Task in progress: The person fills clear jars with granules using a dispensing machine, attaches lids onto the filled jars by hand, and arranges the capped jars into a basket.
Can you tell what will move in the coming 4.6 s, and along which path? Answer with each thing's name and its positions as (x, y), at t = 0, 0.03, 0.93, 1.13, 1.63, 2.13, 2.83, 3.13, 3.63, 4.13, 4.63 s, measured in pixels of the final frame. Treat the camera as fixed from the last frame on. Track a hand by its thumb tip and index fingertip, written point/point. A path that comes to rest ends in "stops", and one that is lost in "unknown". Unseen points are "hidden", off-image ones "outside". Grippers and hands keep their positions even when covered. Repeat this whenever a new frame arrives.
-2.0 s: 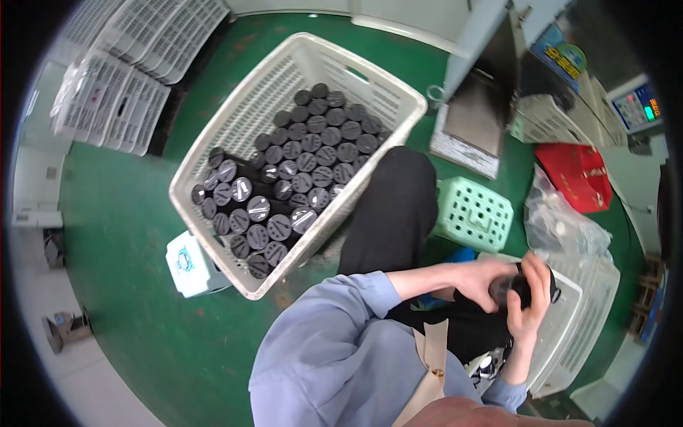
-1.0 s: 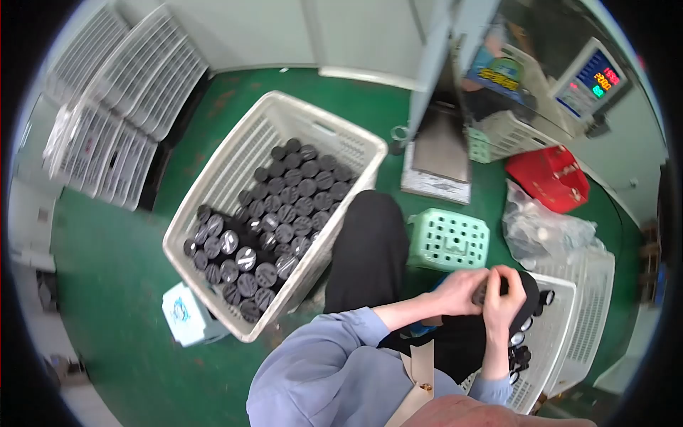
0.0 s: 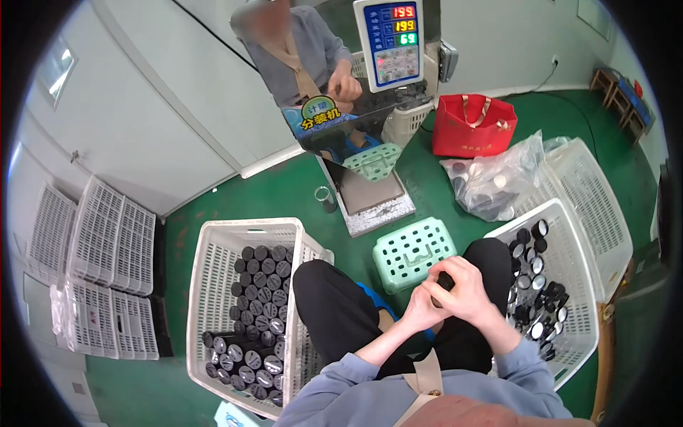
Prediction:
clear jar: (438, 296) (437, 296) (438, 307) (434, 333) (325, 332) (226, 313) (264, 346) hidden hidden hidden hidden
black plastic lid: (445, 282) (446, 284) (453, 290) (458, 308) (447, 321) (215, 302) (260, 340) (264, 340) (261, 339) (256, 338) (251, 337)
left hand: (453, 305)/(446, 280) (452, 306)/(448, 281) (451, 318)/(448, 303) (445, 338)/(454, 306) (447, 338)/(444, 324) (240, 306)/(218, 294) (271, 349)/(261, 331) (271, 350)/(266, 333) (280, 288)/(269, 268) (373, 289)/(378, 277) (409, 293)/(414, 281)
right hand: (432, 286)/(437, 273) (433, 291)/(436, 275) (436, 293)/(440, 287) (443, 318)/(442, 307) (428, 328)/(430, 323) (475, 239)/(474, 230) (473, 242)/(473, 234) (482, 240)/(481, 230) (508, 297)/(512, 294) (484, 306)/(485, 300) (488, 306)/(486, 305)

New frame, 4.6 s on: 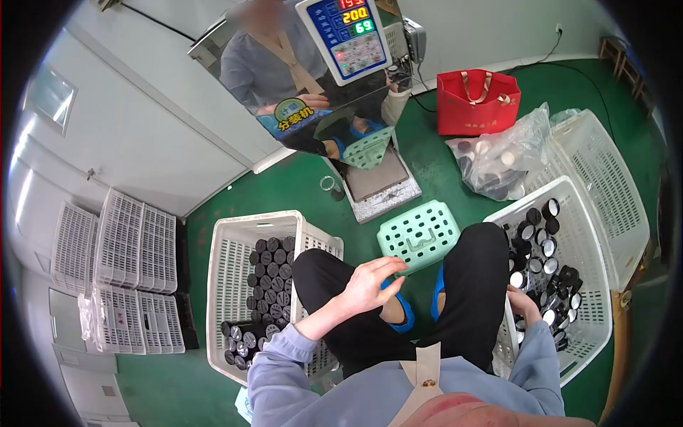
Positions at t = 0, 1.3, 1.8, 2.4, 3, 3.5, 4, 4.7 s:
clear jar: hidden (392, 191) (380, 181) stops
left hand: (399, 281)/(403, 268) (407, 191)/(387, 174) (390, 177)/(368, 170) stops
right hand: (497, 291)/(496, 290) (438, 136)/(449, 109) (416, 41)/(421, 16) (416, 142)/(423, 127) (401, 154)/(395, 165) (400, 150)/(398, 158) (395, 152)/(388, 170) (444, 138)/(437, 156)

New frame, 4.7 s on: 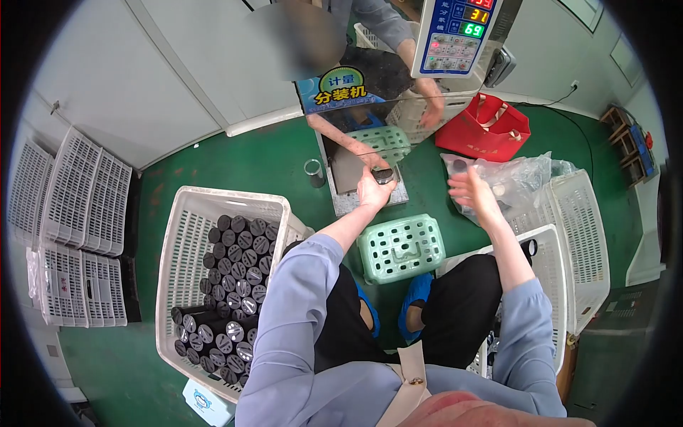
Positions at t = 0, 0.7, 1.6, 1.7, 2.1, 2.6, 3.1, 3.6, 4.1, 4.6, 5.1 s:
clear jar: (383, 177) (388, 198) (405, 243) (406, 244) (407, 244) (414, 270) (425, 287) (433, 299) (431, 301) (433, 306) (434, 308)
black plastic lid: hidden hidden (488, 285) (488, 285) (506, 289) (500, 289) (521, 291) (457, 299) (443, 300) (447, 304) (447, 306)
left hand: (395, 182)/(371, 167) (399, 206)/(379, 185) (419, 255)/(402, 230) (419, 255)/(405, 235) (418, 252)/(403, 236) (429, 278)/(416, 260) (434, 296)/(425, 270) (440, 312)/(435, 281) (440, 312)/(435, 281) (440, 316)/(437, 289) (439, 320)/(438, 289)
right hand: (473, 165)/(454, 177) (525, 294)/(521, 295) (488, 291)/(494, 284) (489, 291)/(493, 285) (518, 291)/(514, 285) (504, 282)/(491, 282) (540, 290)/(521, 273) (451, 312)/(458, 276) (438, 313)/(439, 280) stops

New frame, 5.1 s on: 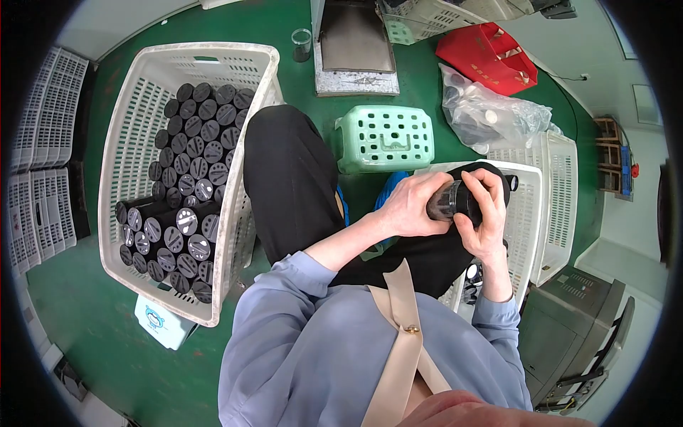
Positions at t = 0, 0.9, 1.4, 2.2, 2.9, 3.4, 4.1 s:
clear jar: (442, 204) (444, 202) (432, 244) (443, 201) (430, 235) (436, 232) (382, 174)
black plastic lid: (466, 202) (466, 198) (455, 230) (463, 196) (463, 220) (468, 218) (409, 153)
left hand: (444, 220)/(451, 182) (444, 215)/(446, 181) (441, 256)/(447, 238) (447, 215)/(445, 182) (437, 255)/(451, 229) (450, 252)/(454, 225) (412, 206)/(381, 140)
right hand: (454, 214)/(465, 174) (466, 188)/(463, 174) (457, 229)/(449, 220) (455, 180)/(455, 176) (451, 223)/(449, 208) (451, 207)/(455, 207) (526, 156)/(514, 132)

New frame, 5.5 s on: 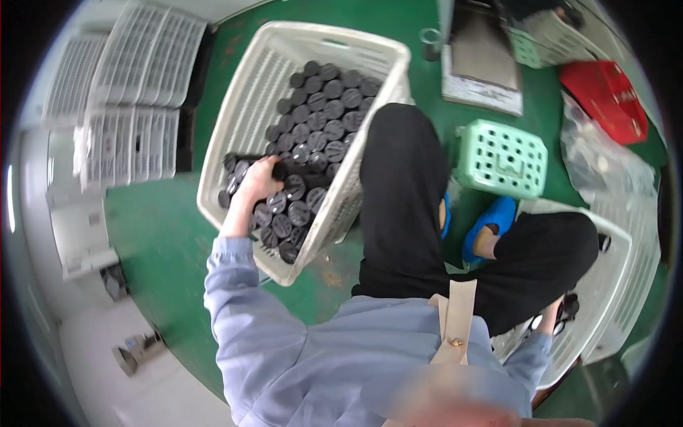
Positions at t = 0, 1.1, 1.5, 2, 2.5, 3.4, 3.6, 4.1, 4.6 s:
clear jar: hidden hidden (546, 274) (527, 268) (539, 248) (524, 112) (507, 93) (517, 78) (519, 76)
black plastic lid: hidden (569, 260) (558, 264) (545, 270) (533, 275) (606, 177) (645, 130) hidden (610, 121)
left hand: (280, 183)/(279, 158) (459, 154)/(474, 140) (462, 175)/(475, 164) (457, 184)/(469, 170) (498, 200)/(510, 191) (541, 124)/(520, 97) (518, 101)/(497, 74) (530, 91)/(506, 54) (532, 87)/(508, 56)
right hand: (561, 270)/(558, 269) (577, 260)/(573, 255) (557, 261)/(547, 263) (531, 257)/(532, 253) (530, 265)/(538, 264) (608, 142)/(617, 124) unknown

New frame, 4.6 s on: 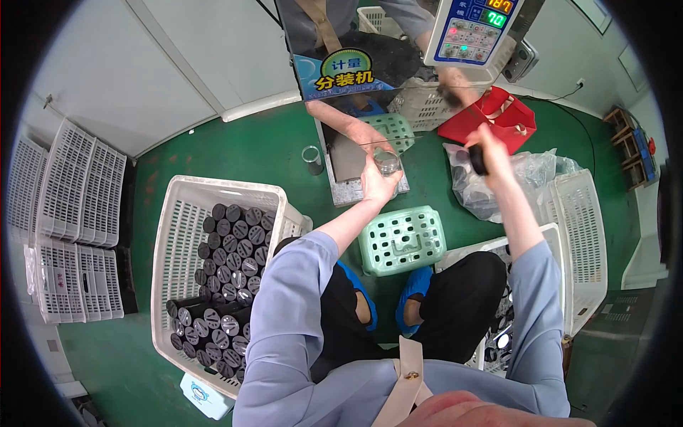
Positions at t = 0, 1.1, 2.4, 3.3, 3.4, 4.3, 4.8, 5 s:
clear jar: (386, 168) (386, 166) (385, 167) (382, 168) (382, 171) (412, 237) (447, 283) (441, 288)
black plastic lid: (479, 160) (407, 166) (429, 170) (466, 190) (471, 195) (502, 270) (499, 271) (470, 289)
left hand: (400, 172)/(374, 153) (401, 174)/(368, 149) (399, 172)/(370, 155) (395, 173)/(369, 154) (396, 178)/(371, 157) (422, 248)/(405, 223) (453, 299)/(446, 267) (450, 305)/(443, 272)
right hand: (481, 124)/(469, 135) (409, 149)/(411, 154) (421, 153)/(420, 155) (478, 186)/(464, 173) (484, 194)/(468, 179) (494, 280)/(510, 252) (516, 272)/(494, 242) (461, 302)/(466, 263)

